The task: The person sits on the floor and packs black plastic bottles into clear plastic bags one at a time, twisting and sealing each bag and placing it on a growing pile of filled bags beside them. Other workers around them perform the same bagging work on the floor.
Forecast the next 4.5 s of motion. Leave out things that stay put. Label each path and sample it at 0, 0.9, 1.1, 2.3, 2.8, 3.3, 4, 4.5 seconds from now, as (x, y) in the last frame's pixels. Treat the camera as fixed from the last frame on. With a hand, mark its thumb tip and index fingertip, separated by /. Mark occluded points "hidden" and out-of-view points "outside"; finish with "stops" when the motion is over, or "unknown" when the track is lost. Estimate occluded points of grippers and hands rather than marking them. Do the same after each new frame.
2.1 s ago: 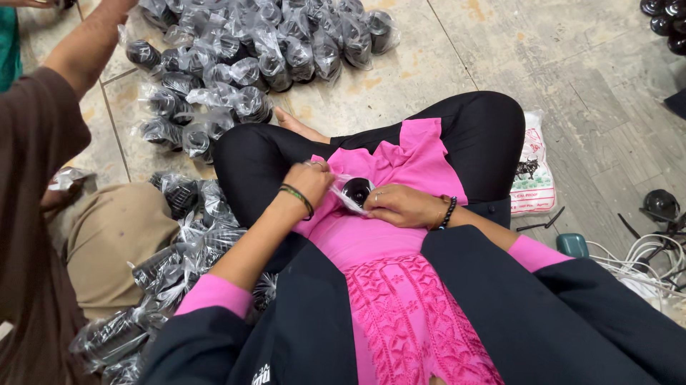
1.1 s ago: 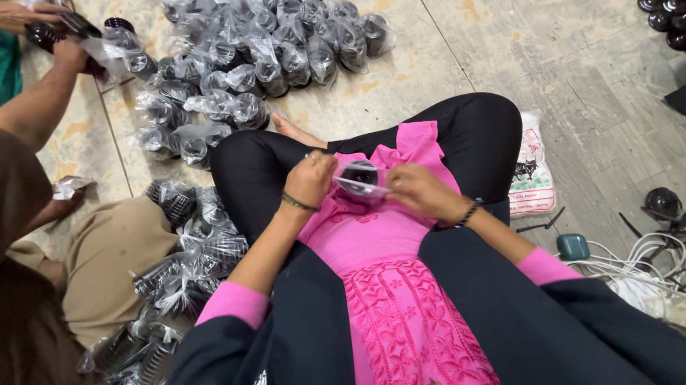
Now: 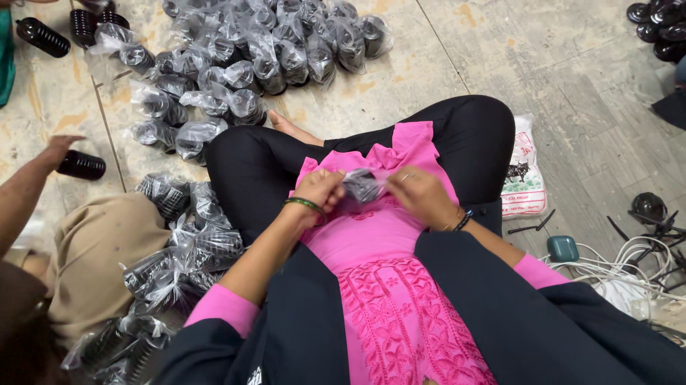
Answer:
black bottle in clear plastic bag: (361, 186) (364, 198) (357, 200) (358, 200) (349, 199) (349, 200) (350, 195) (355, 203)
left hand: (345, 168)/(339, 183) (365, 177)/(355, 183) (357, 176)/(348, 183) (356, 188)/(343, 192) (349, 190)/(337, 193) (345, 191)/(338, 193) (343, 187)/(338, 191) (349, 191)/(343, 192)
right hand: (388, 188)/(388, 182) (375, 184)/(369, 171) (365, 190)/(355, 170) (360, 179)/(358, 177) (351, 197)/(351, 178) (353, 193)/(353, 189) (356, 194)/(358, 188) (355, 187)/(358, 187)

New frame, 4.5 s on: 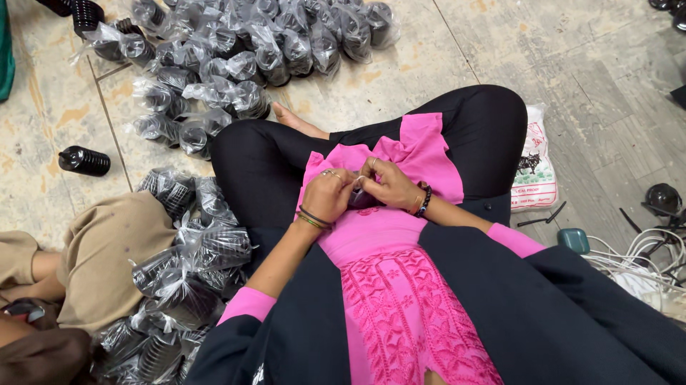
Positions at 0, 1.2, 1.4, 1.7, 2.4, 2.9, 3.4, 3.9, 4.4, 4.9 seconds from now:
black bottle in clear plastic bag: (360, 195) (361, 172) (365, 187) (364, 187) (360, 184) (365, 195) (355, 178) (322, 185) hidden hidden
left hand: (354, 183)/(348, 184) (360, 160)/(353, 163) (364, 171)/(356, 172) (358, 172)/(356, 160) (350, 174)/(345, 166) (355, 178)/(359, 172) (345, 174)/(341, 167) (301, 196)/(301, 187) (190, 133)/(195, 158) (273, 112)/(255, 107)
right hand: (360, 179)/(363, 179) (363, 179)/(363, 174) (372, 168)/(370, 168) (369, 174)/(363, 167) (361, 184)/(359, 176) (365, 177)/(364, 175) (357, 182)/(360, 174) (353, 184)/(358, 180) (264, 126)/(272, 126) (273, 109)/(293, 92)

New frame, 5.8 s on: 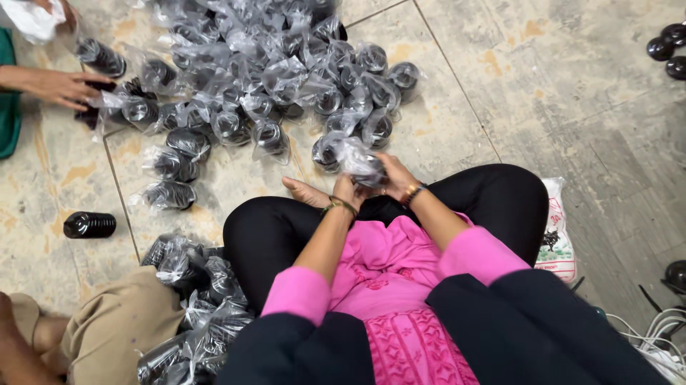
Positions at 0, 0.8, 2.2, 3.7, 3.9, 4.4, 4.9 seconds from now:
black bottle in clear plastic bag: (363, 167) (392, 242) (352, 245) (369, 258) (377, 257) (373, 256) (386, 255)
left hand: (351, 164)/(358, 163) (372, 222)/(371, 224) (329, 227)/(334, 218) (346, 250)/(365, 244) (361, 261)/(347, 239) (360, 237)/(346, 245) (365, 226)/(367, 236)
right hand: (376, 150)/(366, 158) (390, 248)/(380, 209) (364, 269)/(360, 267) (402, 260)/(402, 253) (408, 257)/(409, 251) (407, 245)/(414, 239) (380, 242)/(383, 236)

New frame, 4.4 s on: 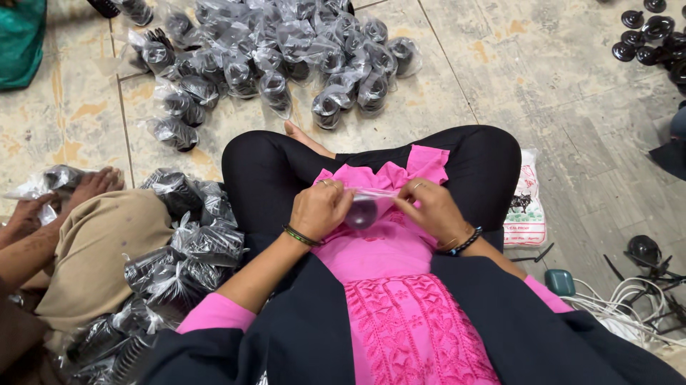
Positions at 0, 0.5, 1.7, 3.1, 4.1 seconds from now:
black bottle in clear plastic bag: (362, 211) (374, 209) (362, 197) (353, 185) (368, 207)
left hand: (352, 191)/(337, 199) (357, 184)/(357, 194) (351, 191)/(344, 196) (350, 185)/(343, 190) (362, 188)/(359, 194)
right hand: (394, 202)/(401, 198) (370, 190)/(373, 184) (364, 204)/(364, 201) (365, 195)/(366, 184) (371, 193)/(374, 188)

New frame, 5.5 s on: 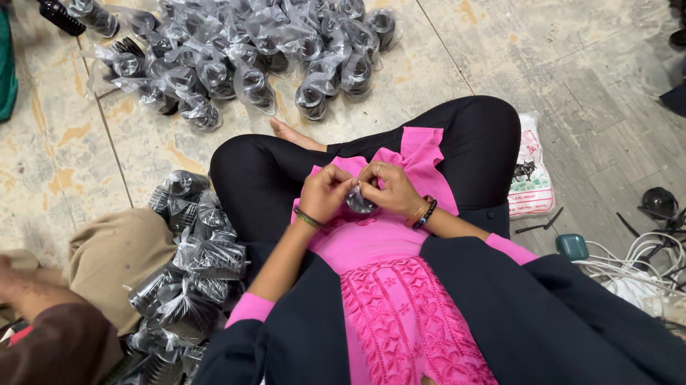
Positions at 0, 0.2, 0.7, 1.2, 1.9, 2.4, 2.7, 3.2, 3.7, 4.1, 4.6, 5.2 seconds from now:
black bottle in clear plastic bag: (360, 199) (362, 199) (354, 170) (264, 236) hidden hidden hidden hidden hidden hidden hidden hidden
black bottle in clear plastic bag: (311, 102) (311, 102) (311, 102) (311, 102) (319, 103) (339, 126) (362, 168) (358, 194) (359, 212) (353, 184) (362, 179) (365, 192)
left hand: (353, 180)/(348, 181) (354, 182)/(349, 185) (347, 172)/(342, 176) (232, 269)/(229, 264) (333, 111)/(298, 92) (331, 148)/(317, 130) (343, 147)/(348, 144) (351, 153)/(353, 160) (314, 204)/(318, 200) (330, 173)/(329, 159) (332, 175)/(337, 167) (340, 206)/(330, 197)
right hand: (362, 186)/(363, 184) (363, 183)/(363, 181) (357, 181)/(360, 177) (333, 193)/(333, 186) (343, 140)/(344, 138) (350, 115)/(344, 116) (369, 143)/(360, 149) (360, 179)/(351, 172) (364, 222)/(371, 213) (375, 201)/(372, 199) (394, 182)/(387, 172) (395, 181)/(399, 174)

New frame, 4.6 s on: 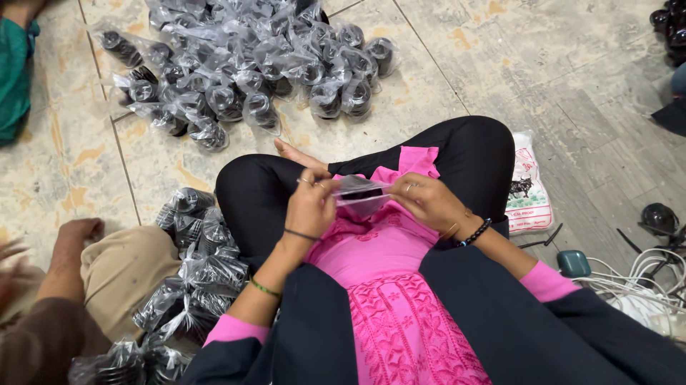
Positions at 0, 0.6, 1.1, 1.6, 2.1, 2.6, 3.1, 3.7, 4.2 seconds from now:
black bottle in clear plastic bag: (361, 198) (364, 210) (357, 210) (368, 198) (365, 216) (359, 217) (353, 203) (368, 213) (363, 196)
left hand: (332, 194)/(337, 186) (340, 225)/(331, 216) (355, 170)/(347, 182) (368, 188)/(360, 195) (361, 184)/(353, 192) (360, 197)/(348, 201) (358, 207)/(347, 212) (353, 196)/(345, 203) (354, 197)/(347, 205)
right hand: (393, 201)/(386, 191) (394, 200)/(398, 193) (375, 223)/(370, 217) (375, 188)/(378, 181) (370, 192)/(370, 187) (368, 202)/(358, 183) (362, 218)/(358, 210) (363, 194)/(367, 183) (360, 199)/(365, 192)

